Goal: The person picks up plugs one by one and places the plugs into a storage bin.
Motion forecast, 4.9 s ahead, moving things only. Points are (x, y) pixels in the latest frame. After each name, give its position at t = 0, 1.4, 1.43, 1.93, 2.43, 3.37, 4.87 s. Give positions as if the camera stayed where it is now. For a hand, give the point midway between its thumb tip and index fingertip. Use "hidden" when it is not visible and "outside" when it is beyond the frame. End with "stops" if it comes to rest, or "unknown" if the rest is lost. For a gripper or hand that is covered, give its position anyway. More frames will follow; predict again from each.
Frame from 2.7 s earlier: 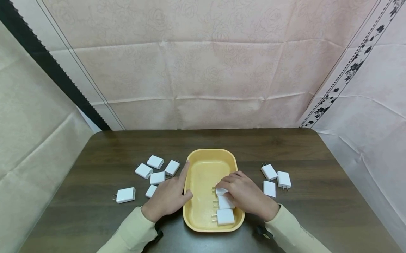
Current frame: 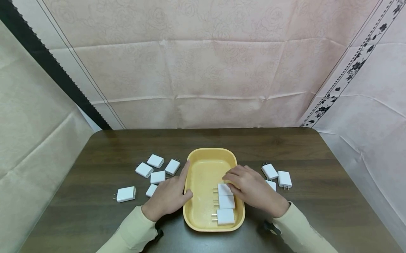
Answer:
right hand: (225, 183) (249, 168) (249, 168) (256, 170) (259, 169) (261, 173) (261, 169)

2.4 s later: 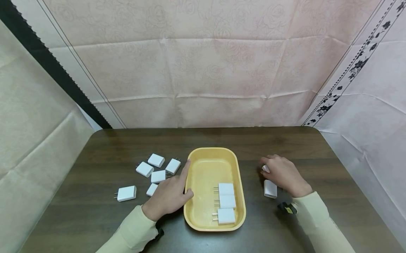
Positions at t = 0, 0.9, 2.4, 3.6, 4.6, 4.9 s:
white charger plug: (267, 169) (267, 170) (267, 169) (261, 166) (253, 167) (251, 167)
right hand: (260, 169) (262, 172) (262, 169) (255, 164) (246, 165) (245, 165)

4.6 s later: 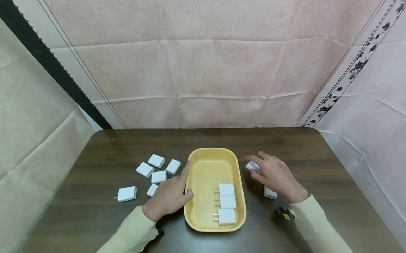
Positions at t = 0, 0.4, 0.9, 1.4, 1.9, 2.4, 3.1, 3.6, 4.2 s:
white charger plug: (254, 167) (251, 167) (248, 167) (244, 169) (238, 172) (233, 175) (229, 177) stops
right hand: (246, 166) (245, 165) (241, 165) (237, 167) (232, 171) (226, 175) (222, 178) stops

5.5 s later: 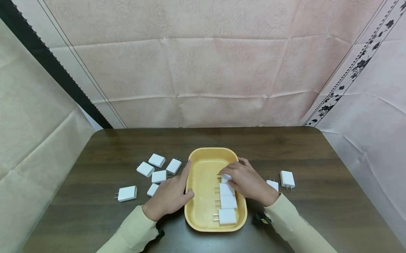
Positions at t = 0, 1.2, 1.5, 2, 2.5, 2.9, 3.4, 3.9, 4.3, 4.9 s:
right hand: (222, 180) (222, 182) (221, 183) (221, 182) (222, 179) (228, 172) (236, 167) (249, 164) (263, 163) (274, 164)

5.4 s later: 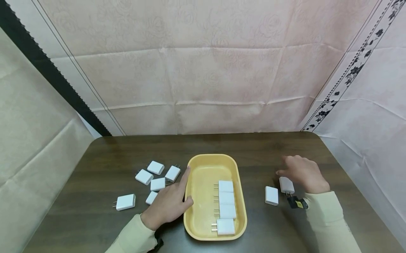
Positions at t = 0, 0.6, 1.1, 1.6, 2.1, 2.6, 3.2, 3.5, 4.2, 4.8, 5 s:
white charger plug: (287, 186) (287, 186) (287, 186) (287, 187) (287, 187) (287, 186) (284, 182) (280, 176) (269, 167) (266, 165) (266, 166)
right hand: (279, 171) (282, 175) (280, 178) (279, 181) (278, 182) (279, 182) (277, 178) (274, 176) (265, 166) (260, 167) (260, 169)

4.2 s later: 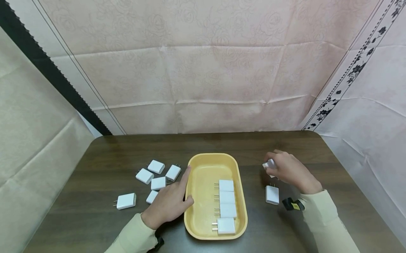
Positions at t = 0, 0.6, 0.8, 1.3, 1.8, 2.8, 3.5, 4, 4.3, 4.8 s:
white charger plug: (270, 167) (267, 164) (266, 166) (263, 165) (255, 160) (241, 163) (234, 166) (230, 168) (229, 169) (226, 171)
right hand: (265, 166) (260, 166) (260, 169) (259, 165) (254, 161) (239, 168) (233, 171) (230, 173) (228, 174) (225, 175)

